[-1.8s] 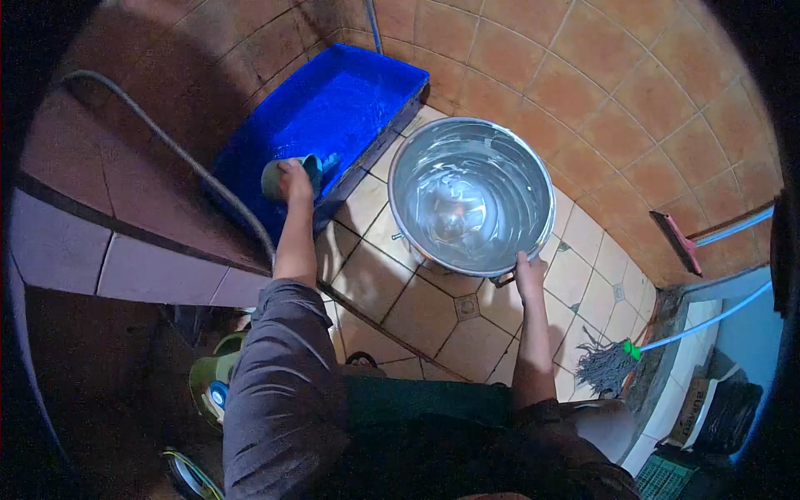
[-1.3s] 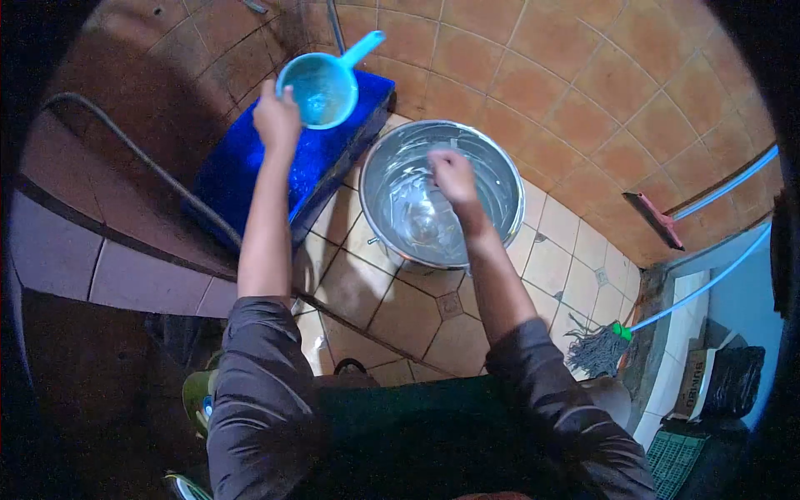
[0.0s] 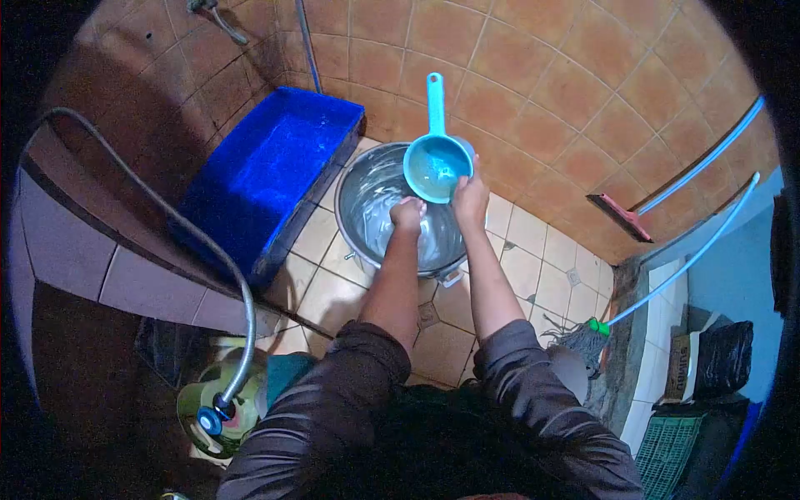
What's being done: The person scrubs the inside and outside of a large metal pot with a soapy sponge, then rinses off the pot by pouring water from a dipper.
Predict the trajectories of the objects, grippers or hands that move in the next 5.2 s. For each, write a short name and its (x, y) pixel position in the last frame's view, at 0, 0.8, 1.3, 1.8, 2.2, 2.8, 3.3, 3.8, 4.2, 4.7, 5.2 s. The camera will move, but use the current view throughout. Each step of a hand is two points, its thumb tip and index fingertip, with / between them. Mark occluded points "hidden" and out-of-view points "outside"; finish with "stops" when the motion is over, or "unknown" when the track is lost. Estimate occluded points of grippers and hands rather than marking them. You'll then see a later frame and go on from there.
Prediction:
light blue plastic dipper: (439, 167) (414, 179) (403, 171) (412, 163) (431, 148) (225, 206) (249, 171) (334, 136) (369, 145) (441, 120) (473, 110)
left hand: (404, 191)/(416, 194) (412, 186)/(419, 196) (401, 197)/(412, 201) (393, 192)/(401, 203) (434, 193)/(425, 214) (265, 220)/(267, 224) (281, 175)/(280, 182) (365, 187)/(354, 182) (399, 191)/(392, 181) (463, 214)/(465, 219) (474, 178)/(463, 173)
right hand: (465, 177)/(478, 158) (458, 191)/(475, 165) (456, 191)/(465, 155) (464, 193)/(461, 155) (492, 159)/(485, 126) (418, 216)/(415, 202) (395, 196)/(391, 195) (404, 155)/(398, 151) (411, 163)/(389, 171) (456, 147)/(450, 149) (476, 136)/(470, 133)

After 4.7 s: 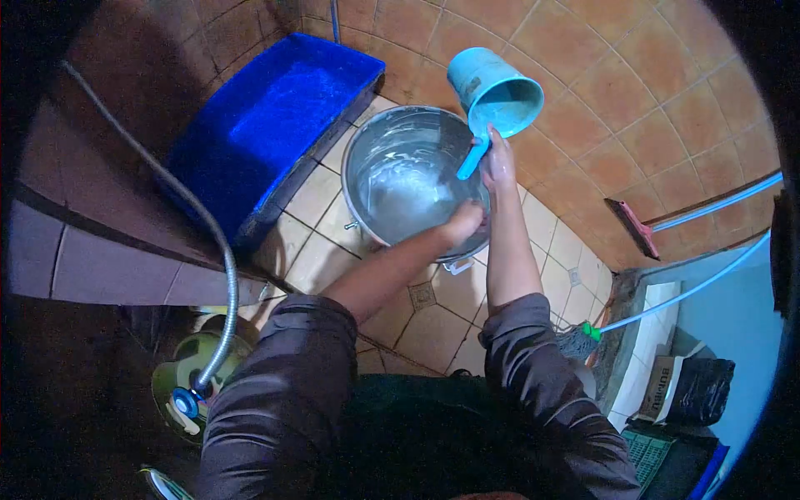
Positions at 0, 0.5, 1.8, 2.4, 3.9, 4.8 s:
light blue plastic dipper: (495, 92) (520, 84) (239, 118) (95, 197) stops
white-rimmed dark bucket: (165, 485) (165, 485) (165, 485) (165, 485) (195, 496) hidden
left hand: (482, 197)/(481, 202) (499, 160)/(488, 152) (324, 241)/(322, 243) (186, 494)/(187, 498) outside unknown
right hand: (490, 124)/(481, 124) (511, 116)/(503, 111) (286, 119)/(288, 127) (308, 232)/(301, 211) (342, 260)/(334, 255) (467, 386)/(444, 369)

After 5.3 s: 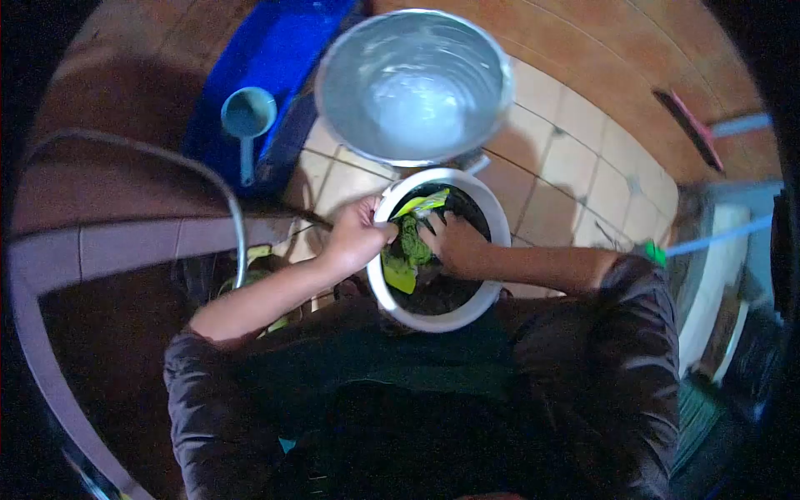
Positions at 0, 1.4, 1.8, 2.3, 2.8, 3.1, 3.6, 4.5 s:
white-rimmed dark bucket: (439, 250) (504, 236) stops
green dish soap pouch: (406, 244) (497, 227) (514, 236) (509, 234) (514, 233) (527, 230) (533, 230) (551, 242)
green scrubber and steel wool bunch: (418, 239) (517, 217) (517, 203) (477, 205) (486, 214) (492, 216) (474, 213) (488, 216)
left hand: (391, 232)/(396, 220) (477, 209)/(479, 197) (506, 197)/(501, 191) (475, 206)/(473, 183) (482, 216)/(476, 193) (506, 219)/(488, 193) (469, 226)/(468, 189) (483, 227)/(483, 190)
right hand: (438, 256)/(424, 224) (527, 226)/(531, 211) (517, 216)/(517, 199) (510, 207)/(508, 196) (478, 238)/(491, 209) (496, 202)/(487, 199) (467, 232)/(471, 226) (491, 249)/(493, 240)

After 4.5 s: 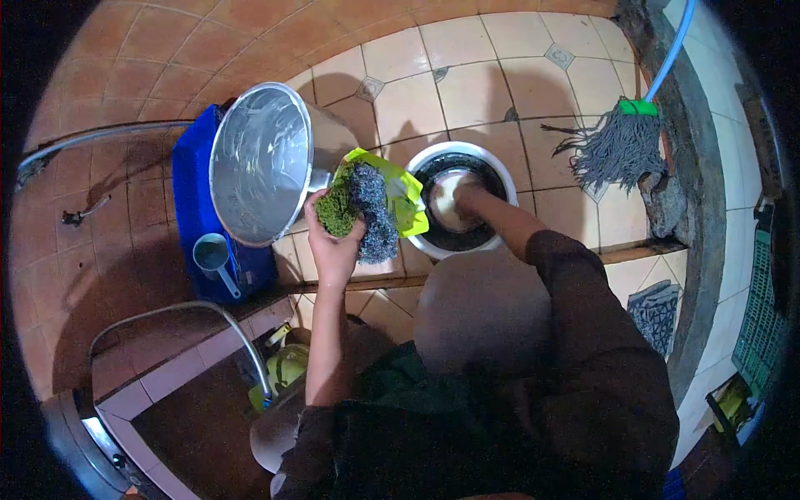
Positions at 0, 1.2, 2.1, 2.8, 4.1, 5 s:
white-rimmed dark bucket: (459, 200) (461, 201) (589, 194) (647, 227) (416, 171) (417, 189)
green dish soap pouch: (394, 192) (402, 187) (425, 153) (418, 154) (409, 165) (415, 175)
green scrubber and steel wool bunch: (355, 207) (366, 198) (358, 154) (354, 158) (379, 175) (405, 187)
mop with blue handle: (636, 111) (636, 111) (636, 111) (636, 111) (636, 111) (647, 92)
left hand: (360, 220)/(330, 192) (369, 212)/(338, 177) (348, 165)/(306, 125) (349, 170)/(308, 130) (377, 196)/(356, 161) (394, 213)/(383, 180)
right hand: (457, 215)/(456, 205) (420, 220)/(428, 209) (595, 210)/(607, 193) (677, 258)/(676, 254) (441, 220)/(432, 187) unknown

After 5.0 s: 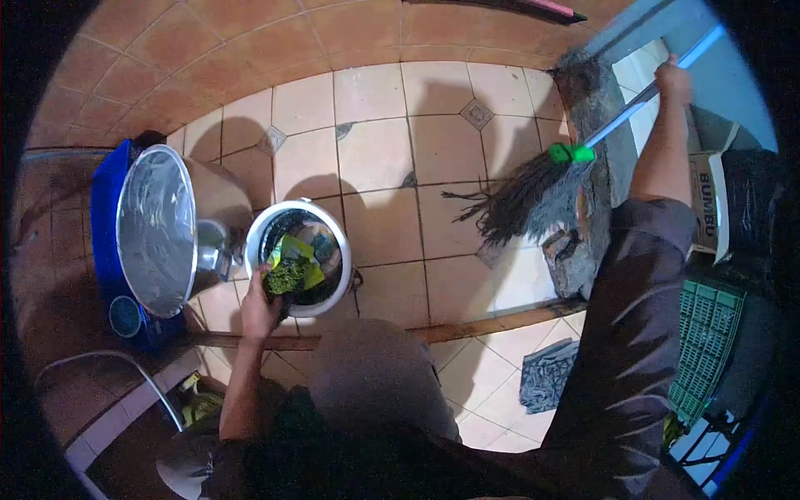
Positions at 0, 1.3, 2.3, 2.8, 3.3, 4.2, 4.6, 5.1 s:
green dish soap pouch: (298, 260) (297, 253) (264, 273) (290, 275) (255, 287) (240, 287) (244, 270) (256, 258)
green scrubber and steel wool bunch: (288, 272) (280, 271) (274, 295) (305, 273) (292, 274) (297, 285) hidden hidden
mop with blue handle: (569, 155) (552, 132) stops
left hand: (278, 297)/(266, 266) (278, 287)/(264, 262) (244, 302)/(230, 286) (262, 290)/(257, 281) (228, 305)/(226, 305) (213, 308)/(210, 306) (192, 306)/(191, 290) (252, 304)/(252, 296)
right hand: (667, 54)/(667, 72) (616, 61)/(628, 63) (312, 289)/(314, 268) (314, 253)/(315, 239) (296, 266)/(300, 240) (303, 290)/(300, 261) (270, 296)/(265, 285) (266, 295)/(267, 288)

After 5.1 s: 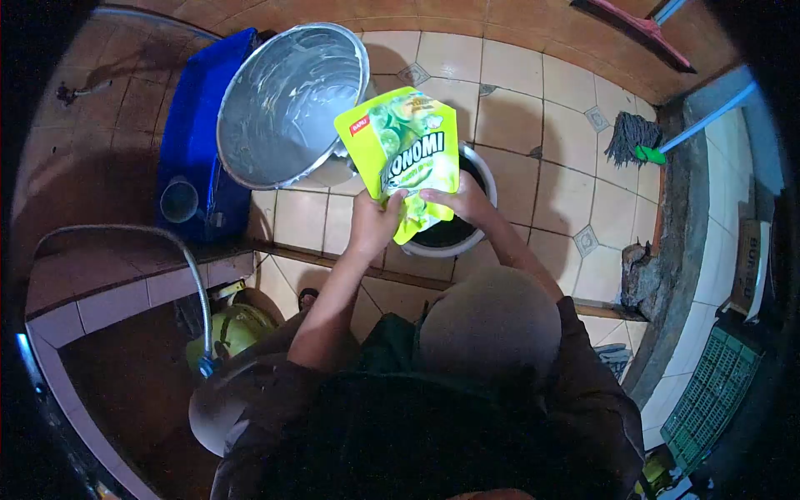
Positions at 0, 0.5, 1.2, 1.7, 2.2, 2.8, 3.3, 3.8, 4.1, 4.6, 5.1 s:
large metal pot: (295, 107) (295, 107) (295, 107) (295, 107) (295, 107) (302, 105) (329, 106) (304, 152) (296, 170) (309, 178) (308, 196)
green dish soap pouch: (405, 157) (412, 182) (389, 229) (370, 220) (382, 178) (424, 189) stops
green scrubber and steel wool bunch: hidden hidden (448, 199) (446, 196) (451, 174) (369, 67) (334, 160) (306, 194) (309, 200) (315, 201) (282, 233)
left hand: (401, 193)/(400, 187) (405, 199)/(400, 189) (385, 246)/(382, 235) (358, 229)/(358, 230) (384, 210)/(384, 212) (222, 152)/(209, 135) (234, 111)/(233, 106) (212, 152)/(204, 157) (200, 166)/(191, 160) (235, 127)/(232, 95) (246, 170)/(259, 135)
right hand: (426, 187)/(419, 184) (423, 187)/(414, 183) (405, 217)/(396, 213) (417, 203)/(420, 193) (462, 174)/(459, 156) (367, 35)/(362, 28) (327, 148)/(348, 143) (314, 203)/(327, 183) (320, 209)/(325, 187) (328, 210)/(329, 189) (276, 239)/(277, 215)

